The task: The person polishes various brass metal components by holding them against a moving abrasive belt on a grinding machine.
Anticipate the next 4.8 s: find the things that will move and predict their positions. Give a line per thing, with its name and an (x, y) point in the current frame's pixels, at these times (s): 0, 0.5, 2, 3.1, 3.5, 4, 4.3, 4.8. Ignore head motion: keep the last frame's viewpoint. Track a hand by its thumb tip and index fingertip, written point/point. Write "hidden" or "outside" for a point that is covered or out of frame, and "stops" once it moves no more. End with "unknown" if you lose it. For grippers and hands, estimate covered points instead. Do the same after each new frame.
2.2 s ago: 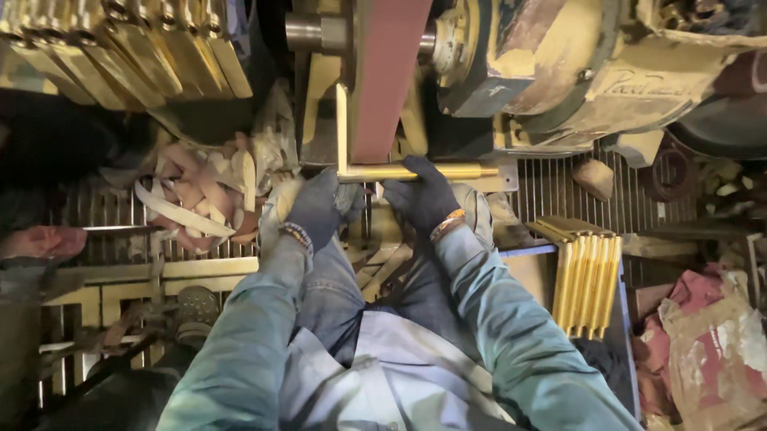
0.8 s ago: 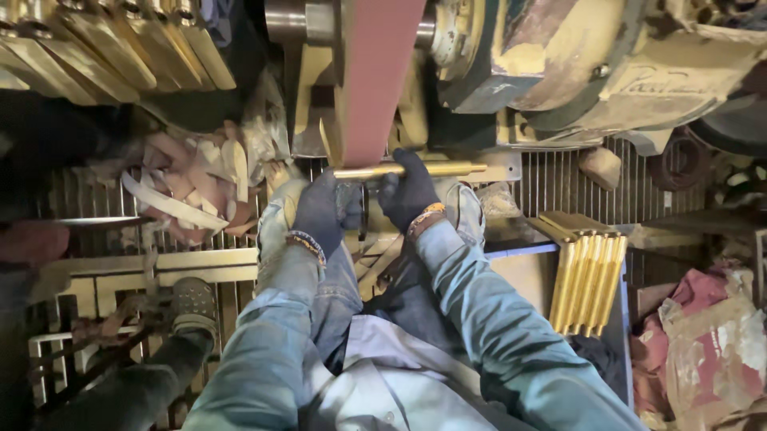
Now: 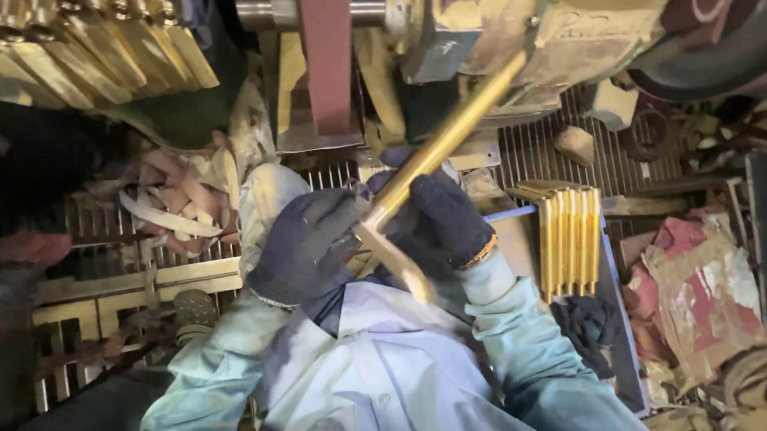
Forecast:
L-shaped brass handle: (422, 165) (335, 236) (275, 148) (278, 155) (276, 141) (275, 145) (279, 161) (354, 304)
left hand: (343, 235)/(354, 196) (329, 209)/(338, 208) (296, 153)/(282, 128) (293, 153)/(298, 141) (288, 135)/(296, 128) (284, 127)/(297, 127) (312, 145)/(318, 148) (355, 239)/(334, 205)
right hand: (420, 183)/(392, 159) (376, 230)/(353, 194) (343, 156)/(333, 158) (362, 175)/(347, 159) (341, 164)/(334, 134) (350, 143)/(338, 148) (382, 134)/(355, 146) (400, 158)/(364, 165)

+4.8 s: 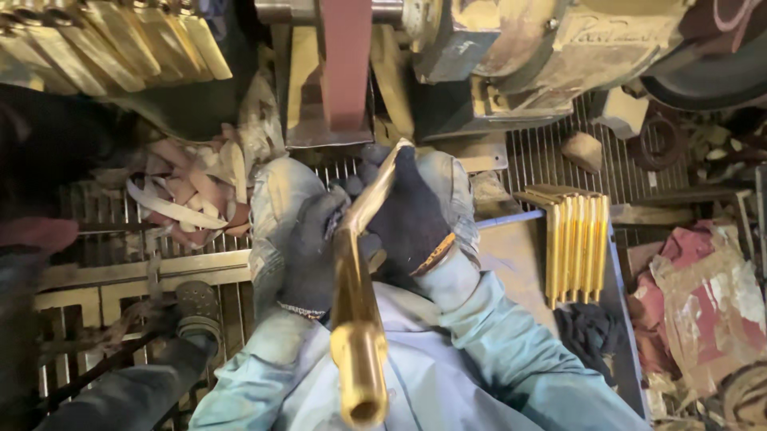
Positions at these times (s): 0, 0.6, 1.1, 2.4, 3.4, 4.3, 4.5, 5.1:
L-shaped brass handle: (355, 293) (144, 125) outside hidden hidden hidden hidden hidden
L-shaped brass handle: (552, 241) (552, 241) (552, 241) (487, 223) (395, 174) (356, 147) stops
left hand: (359, 229)/(340, 195) (208, 186)/(192, 185) (76, 56)/(56, 61) (249, 190)/(243, 168) (334, 183)/(351, 176) (307, 150)/(311, 152) stops
right hand: (408, 151)/(372, 156) (371, 174)/(356, 175) (364, 168)/(355, 173) (478, 232)/(491, 227) (390, 199)/(390, 169) (359, 163)/(366, 132) (354, 160)/(355, 137) (359, 160)/(364, 128)

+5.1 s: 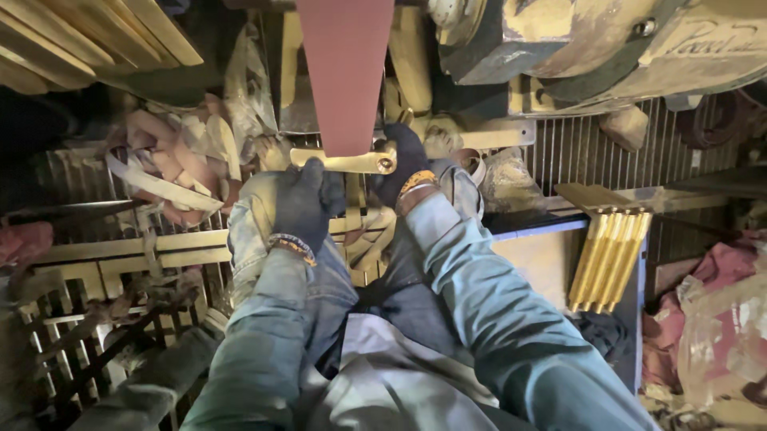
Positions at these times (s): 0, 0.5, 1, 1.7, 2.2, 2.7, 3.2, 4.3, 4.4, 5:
L-shaped brass handle: (372, 160) (398, 166) (477, 247) (449, 277) (426, 263) (437, 249) (441, 227) (460, 180) (463, 186) (479, 188)
left hand: (316, 161)/(322, 170) (340, 157)/(349, 175) (340, 212)/(358, 204) (364, 208)/(375, 201) (367, 190)/(376, 196) (365, 186)/(375, 190) (364, 183)/(374, 183) (368, 184)/(375, 183) (370, 190)/(371, 190) (361, 210)/(371, 183)
right hand: (378, 165)/(385, 128) (401, 172)/(407, 146) (452, 214)/(442, 206) (415, 241)/(404, 232) (402, 241)/(388, 243) (401, 272)/(399, 232) (422, 217)/(414, 219) (422, 193)/(434, 195) (419, 198)/(433, 190) (433, 192)/(433, 187)

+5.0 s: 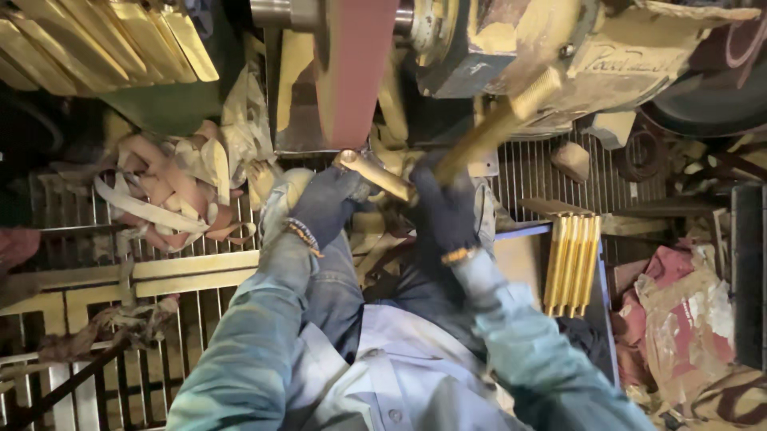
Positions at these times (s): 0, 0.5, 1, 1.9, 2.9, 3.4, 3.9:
L-shaped brass handle: (461, 156) (425, 92) (450, 241) (409, 88) (414, 112) (387, 104) (393, 98)
left hand: (352, 202)/(361, 177) (357, 179)/(359, 162) (359, 199)/(375, 179) (345, 157)/(364, 161) (315, 153)/(330, 160) (298, 144)/(319, 150) (316, 151)/(325, 146)
right hand: (420, 171)/(419, 169) (418, 97)/(405, 110) (414, 240)/(418, 221) (398, 78)/(392, 100) (383, 160)/(388, 156) (358, 152)/(366, 133) (373, 146)/(383, 121)

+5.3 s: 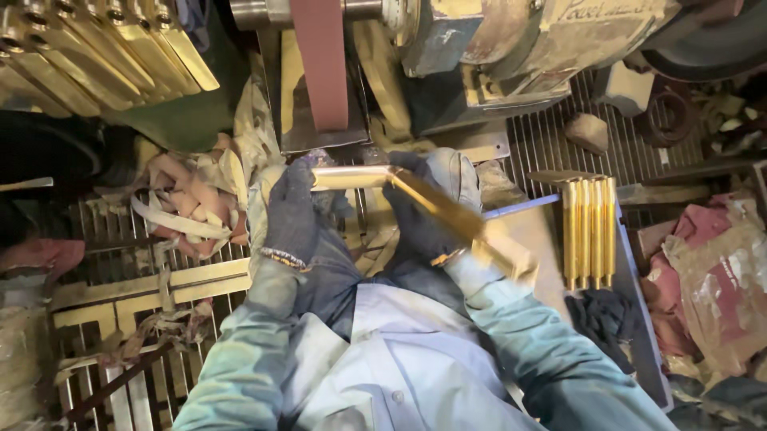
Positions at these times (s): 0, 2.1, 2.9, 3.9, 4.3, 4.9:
L-shaped brass handle: (431, 201) (376, 107) (376, 101) (413, 94) (383, 76) (384, 75)
left hand: (297, 168)/(322, 166) (310, 143)/(319, 157) (305, 146)/(309, 145) (330, 186)/(337, 167) (320, 141)/(333, 145) (323, 144)/(332, 145)
right hand: (385, 189)/(389, 171) (387, 122)/(384, 110) (374, 118)/(372, 109) (394, 141)/(400, 114) (372, 96)/(378, 84) (369, 97)/(386, 80)

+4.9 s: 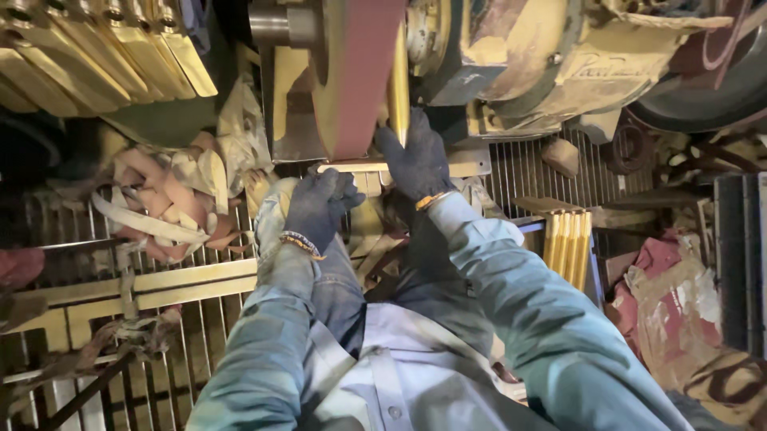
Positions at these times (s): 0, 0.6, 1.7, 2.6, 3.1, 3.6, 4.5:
L-shaped brass handle: (399, 108) (477, 98) outside outside outside outside outside
left hand: (329, 173)/(337, 173) (322, 180)/(353, 174) outside outside outside outside outside
right hand: (383, 130)/(401, 113) (488, 132)/(490, 101) outside outside outside outside outside

